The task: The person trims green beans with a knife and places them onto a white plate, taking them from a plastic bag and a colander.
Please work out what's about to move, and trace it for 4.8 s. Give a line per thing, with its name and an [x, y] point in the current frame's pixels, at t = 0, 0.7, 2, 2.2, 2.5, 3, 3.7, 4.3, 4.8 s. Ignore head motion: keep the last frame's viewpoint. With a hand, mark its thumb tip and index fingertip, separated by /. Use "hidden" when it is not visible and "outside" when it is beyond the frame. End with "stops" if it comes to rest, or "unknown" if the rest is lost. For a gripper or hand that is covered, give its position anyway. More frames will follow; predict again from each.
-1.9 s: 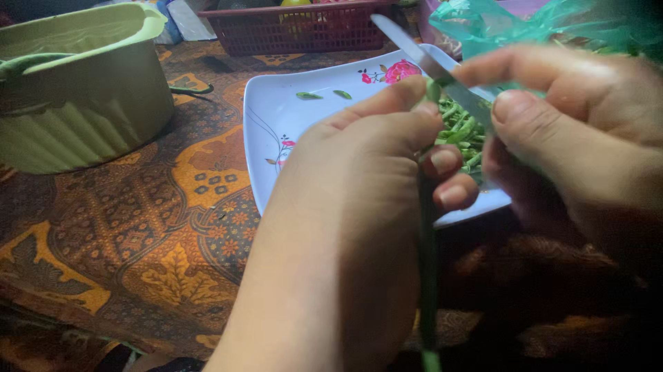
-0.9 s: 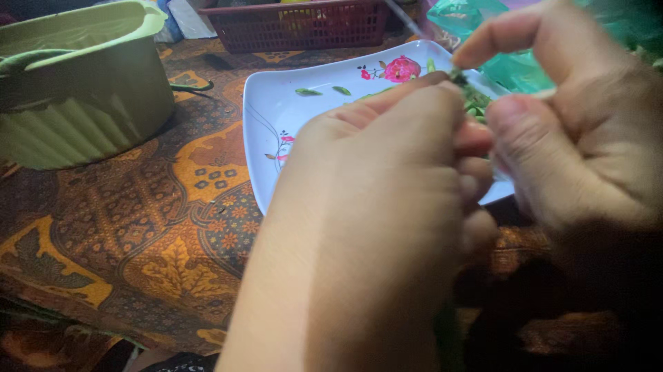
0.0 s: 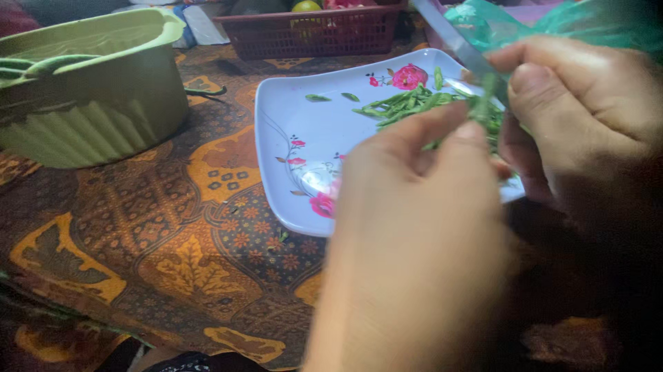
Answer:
green-handled knife: [492, 83] [487, 119] [529, 105] [537, 97] [487, 116] [493, 94] [526, 109] [535, 108] [556, 86]
long green bean: [483, 105] [463, 85] [452, 187] [477, 81] [448, 72] [442, 115] [434, 165] [413, 74] [398, 95]
left hand: [474, 126]/[477, 116] [452, 93]/[482, 126] [453, 99]/[481, 107] [474, 100]/[499, 94] [447, 101]/[473, 100] [485, 128]/[514, 156] [439, 114]/[458, 85] [410, 92]/[436, 92] [386, 111]/[398, 117]
right hand: [516, 70]/[480, 87] [509, 118]/[475, 60] [531, 63]/[482, 133] [549, 65]/[491, 77] [510, 128]/[466, 67] [521, 98]/[490, 71] [540, 55]/[488, 84] [484, 149]/[512, 147] [515, 125]/[519, 127]

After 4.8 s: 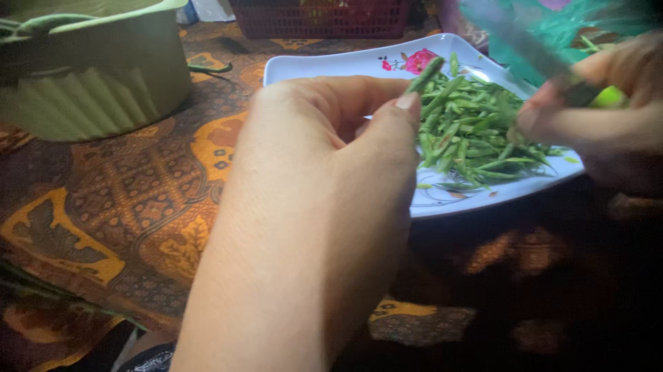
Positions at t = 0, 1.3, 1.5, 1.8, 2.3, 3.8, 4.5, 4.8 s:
green-handled knife: [570, 85] [473, 105] [493, 90] [499, 90] [512, 91] [551, 59] [603, 75] outside
long green bean: [423, 81] [362, 161] [354, 162] [420, 153] [513, 83] [526, 71] [574, 59] [492, 86]
left hand: [411, 97]/[418, 106] [366, 98]/[381, 101] [363, 108]/[375, 115] [437, 85]/[465, 106] [495, 100]/[496, 119] [522, 99]/[515, 89] [548, 70]/[577, 55] [486, 71]/[539, 74]
right hand: [526, 124]/[529, 126] [446, 140]/[443, 118] [462, 125]/[465, 116] [502, 72]/[489, 66] [539, 95]/[495, 65] [599, 51]/[527, 52] [596, 18]/[541, 103] [579, 35]/[528, 74]

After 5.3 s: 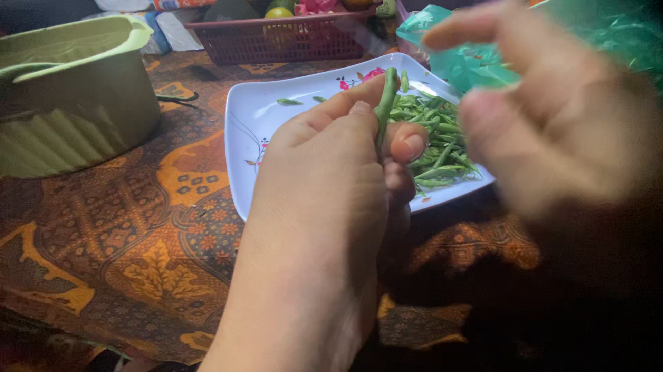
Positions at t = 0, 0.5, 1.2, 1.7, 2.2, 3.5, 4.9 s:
green-handled knife: [527, 69] [422, 123] [434, 110] [449, 85] [466, 73] [453, 101] hidden
long green bean: [384, 109] [387, 111] [417, 97] [439, 114] [448, 113] [409, 100] [399, 104]
left hand: [385, 117]/[417, 82] [377, 101]/[420, 116] [406, 99]/[451, 140] [437, 135]/[480, 139] [434, 141]/[479, 114] [405, 123]/[439, 94] [395, 114]/[436, 110]
right hand: [484, 91]/[454, 44] [449, 121]/[414, 64] [451, 111]/[421, 66] [465, 84]/[438, 60] [489, 66]/[454, 107] [489, 100]/[433, 59] [492, 127]/[462, 76]

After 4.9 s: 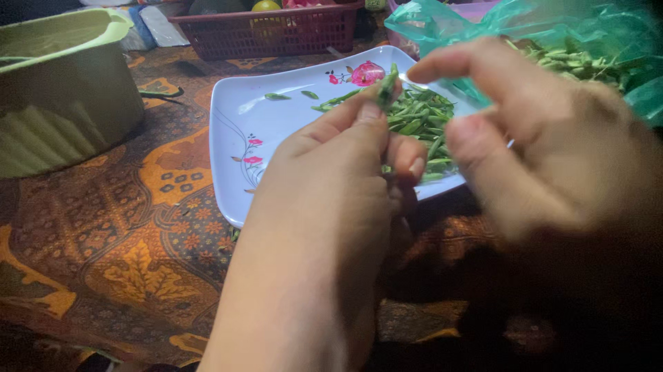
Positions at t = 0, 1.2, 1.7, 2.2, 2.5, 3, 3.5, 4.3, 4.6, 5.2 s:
green-handled knife: hidden [461, 80] [411, 115] [470, 104] [467, 134] [427, 103] [411, 124] [471, 83] [527, 62] [493, 57]
long green bean: [385, 95] [416, 121] [389, 96] [432, 114] [396, 105] [395, 85] [393, 103] hidden hidden hidden
left hand: [381, 105]/[423, 101] [411, 148]/[449, 125] [392, 114]/[428, 127] [422, 115]/[464, 147] [386, 107]/[426, 139] [397, 109]/[417, 95] [393, 130]/[407, 135] [436, 123]/[413, 117] [484, 127]/[437, 94] [412, 97]/[376, 62]
right hand: [479, 118]/[449, 66] [490, 66]/[459, 69] [436, 116]/[407, 67] [473, 72]/[443, 84] [458, 87]/[402, 110] [455, 107]/[417, 84] [433, 136]/[416, 80] [447, 63]/[444, 94] [465, 88]/[473, 103] [472, 102]/[470, 35]

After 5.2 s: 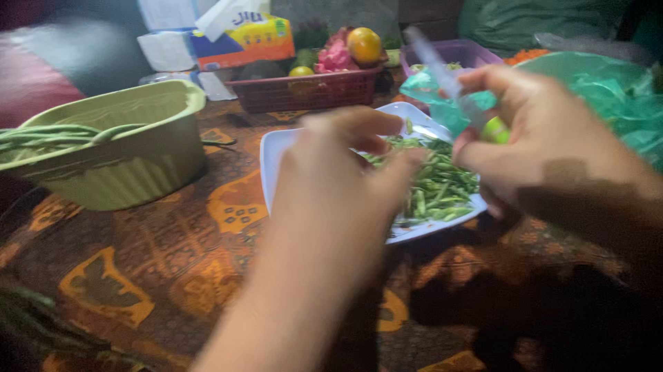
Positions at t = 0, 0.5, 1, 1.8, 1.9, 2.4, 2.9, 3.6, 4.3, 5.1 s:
green-handled knife: [479, 116] [381, 164] [372, 158] [473, 142] [514, 126] [601, 77] [488, 103] [455, 106] [444, 134] [538, 124]
long green bean: hidden hidden hidden [257, 97] [274, 75] [196, 74] [263, 371] [298, 301] [417, 145] [388, 271]
left hand: [411, 153]/[384, 126] [156, 136]/[138, 129] [253, 93]/[255, 88] [110, 24]/[156, 34] [103, 11]/[155, 22] [14, 11]/[97, 3] [168, 246]/[116, 292] [375, 157]/[385, 171] [408, 159]/[412, 170] [413, 146]/[417, 166]
right hand: [464, 151]/[460, 98] [344, 183]/[354, 174] [354, 105]/[335, 163] [435, 176]/[419, 190] [469, 148]/[454, 174] [556, 74]/[529, 87] [448, 117]/[435, 127] [419, 121]/[423, 128] [454, 120]/[419, 136] [489, 107]/[479, 99]

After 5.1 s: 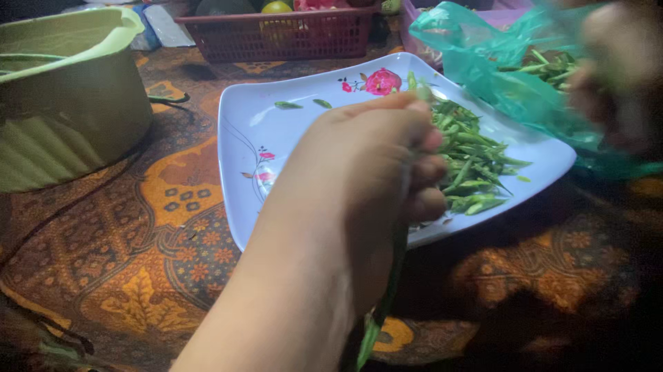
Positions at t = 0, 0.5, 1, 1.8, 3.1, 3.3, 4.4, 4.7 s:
green-handled knife: [611, 72] [441, 94] [458, 100] [484, 88] [444, 119] [452, 113] stops
long green bean: [394, 274] [418, 290] [413, 313] [477, 120] [390, 338] outside [402, 289] [411, 295]
left hand: [437, 100]/[441, 129] [424, 108]/[435, 115] [452, 114]/[478, 95] [476, 149]/[511, 167] [428, 129]/[458, 147] [452, 137]/[478, 164] [424, 116]/[463, 87] [434, 128]/[472, 76]
right hand: [543, 47]/[523, 38] [478, 101]/[444, 63] [486, 98]/[445, 55] [516, 77]/[470, 80] [474, 112]/[440, 82] [481, 98]/[456, 80] [481, 110]/[446, 64] [483, 108]/[433, 51]

